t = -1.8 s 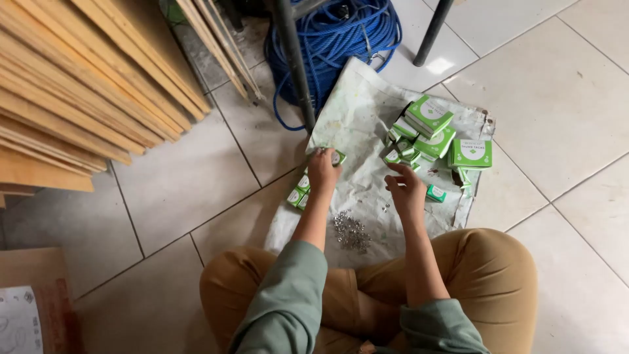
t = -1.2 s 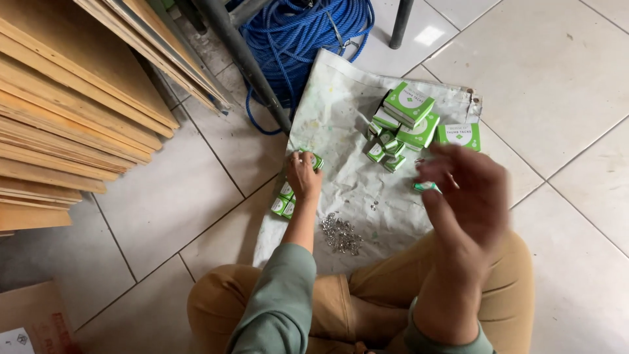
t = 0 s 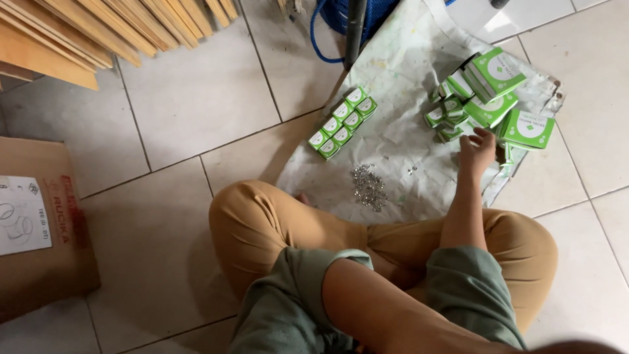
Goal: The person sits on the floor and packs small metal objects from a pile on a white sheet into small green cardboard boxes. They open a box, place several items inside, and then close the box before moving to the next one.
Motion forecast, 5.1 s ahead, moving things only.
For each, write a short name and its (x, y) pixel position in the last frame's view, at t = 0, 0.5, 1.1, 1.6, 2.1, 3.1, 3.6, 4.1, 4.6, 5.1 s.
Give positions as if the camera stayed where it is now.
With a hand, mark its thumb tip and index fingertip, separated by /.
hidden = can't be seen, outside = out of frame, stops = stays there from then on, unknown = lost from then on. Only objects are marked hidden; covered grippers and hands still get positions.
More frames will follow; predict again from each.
small open cardboard box with brown interior: hidden (421, 147) (402, 172) (366, 144) (374, 148) (384, 163) (385, 159) (393, 163) (393, 160) (391, 156)
left hand: (333, 321)/(482, 219) (419, 140)/(407, 105) (399, 187)/(403, 152) (369, 146)/(368, 135) (367, 155)/(376, 135) (376, 167)/(393, 148) (370, 157)/(369, 138) (380, 159)/(378, 157) (385, 159)/(391, 149) (389, 169)/(392, 144)
right hand: (464, 138)/(477, 130) (412, 143)/(426, 139) (413, 144)/(429, 169) (384, 180)/(391, 170) (375, 177)/(378, 164) (402, 159)/(401, 151) (401, 160)/(405, 147) (409, 156)/(411, 143) (407, 152)/(395, 158) (403, 158)/(404, 152)

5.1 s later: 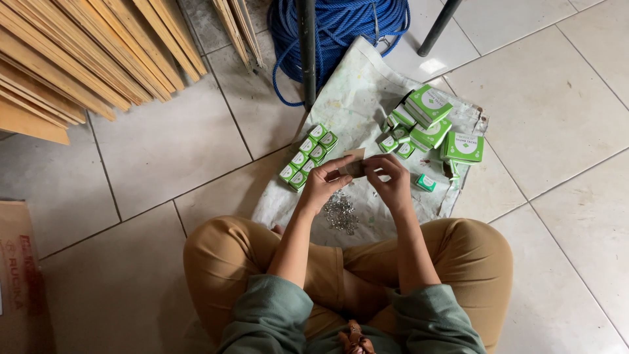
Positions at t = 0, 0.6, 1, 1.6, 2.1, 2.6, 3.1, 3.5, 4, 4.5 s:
small open cardboard box with brown interior: (354, 167) (360, 173) (329, 156) (340, 159) (352, 156) (363, 160) (366, 166) (365, 169) (367, 174) (369, 177)
left hand: (354, 178)/(353, 157) (357, 180)/(360, 158) (325, 169)/(325, 147) (336, 171)/(338, 148) (347, 168)/(351, 144) (353, 172)/(361, 149) (356, 177)/(363, 154) (357, 184)/(362, 158) (360, 188)/(366, 162) (362, 190)/(367, 165)
right hand: (364, 168)/(365, 163) (375, 161)/(370, 165) (367, 176)/(367, 170) (351, 183)/(353, 180) (345, 192)/(347, 191) (354, 186)/(352, 186) (344, 188)/(346, 189) (347, 198)/(350, 200) (350, 190)/(355, 193) (350, 195)/(352, 192)

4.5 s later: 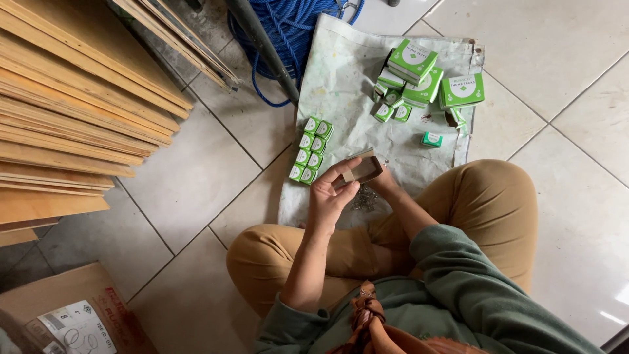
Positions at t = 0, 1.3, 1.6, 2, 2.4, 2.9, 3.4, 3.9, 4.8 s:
small open cardboard box with brown interior: (363, 168) (369, 169) (370, 169) (353, 168) (346, 168) (335, 163) (336, 161) (344, 164) (347, 166)
left hand: (361, 182)/(358, 158) (367, 182)/(366, 158) (367, 183)/(366, 158) (351, 181)/(349, 157) (348, 179)/(344, 153) (335, 179)/(328, 151) (333, 176)/(327, 149) (342, 178)/(335, 151) (345, 180)/(339, 153)
right hand: (362, 173)/(363, 170) (366, 177)/(367, 173) (368, 177)/(366, 175) (374, 144)/(374, 136) (347, 167)/(339, 167) (373, 123)/(369, 121) (372, 183)/(369, 181) (369, 174)/(363, 174) (365, 174)/(367, 168)

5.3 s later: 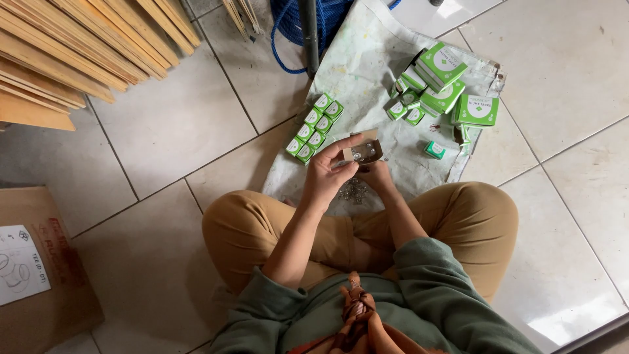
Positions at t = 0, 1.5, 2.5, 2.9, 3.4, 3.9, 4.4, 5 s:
small open cardboard box with brown interior: (364, 150) (361, 150) (351, 149) (352, 150) (348, 145) (337, 141) stops
left hand: (356, 165)/(359, 137) (355, 163)/(355, 135) (344, 162)/(345, 133) (346, 160)/(346, 138) (344, 160)/(341, 132) (333, 155)/(330, 125) stops
right hand: (353, 175)/(357, 168) (351, 173)/(357, 169) (397, 124)/(390, 129) (358, 129)/(335, 138) (408, 111)/(380, 117) (350, 180)/(348, 169) (375, 162)/(372, 157) (360, 166)/(359, 160)

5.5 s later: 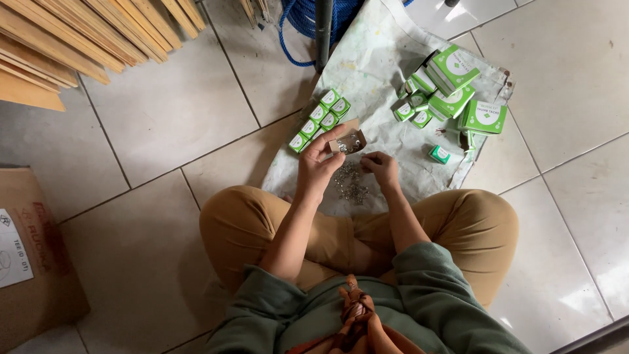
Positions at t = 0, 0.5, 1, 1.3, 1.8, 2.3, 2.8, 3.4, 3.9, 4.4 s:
right hand: (362, 159)/(362, 158) (374, 155)/(366, 152) (356, 160)/(358, 157) (361, 158)/(360, 157) (367, 153)/(365, 149) (357, 159)/(362, 155) (361, 154)/(360, 149) (340, 160)/(344, 161) (360, 155)/(361, 157) (370, 133)/(362, 130)

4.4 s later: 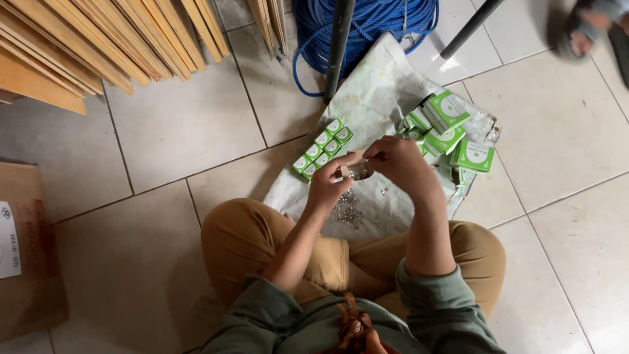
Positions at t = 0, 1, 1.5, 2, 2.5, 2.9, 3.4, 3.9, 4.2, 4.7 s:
right hand: (373, 160)/(366, 157) (358, 202)/(357, 198) (359, 195)/(361, 191) (355, 199)/(355, 196) (357, 197)/(358, 193) (369, 189)/(368, 177) (348, 194)/(345, 190) (352, 191)/(352, 187) (347, 194)/(346, 193) (365, 181)/(364, 185)

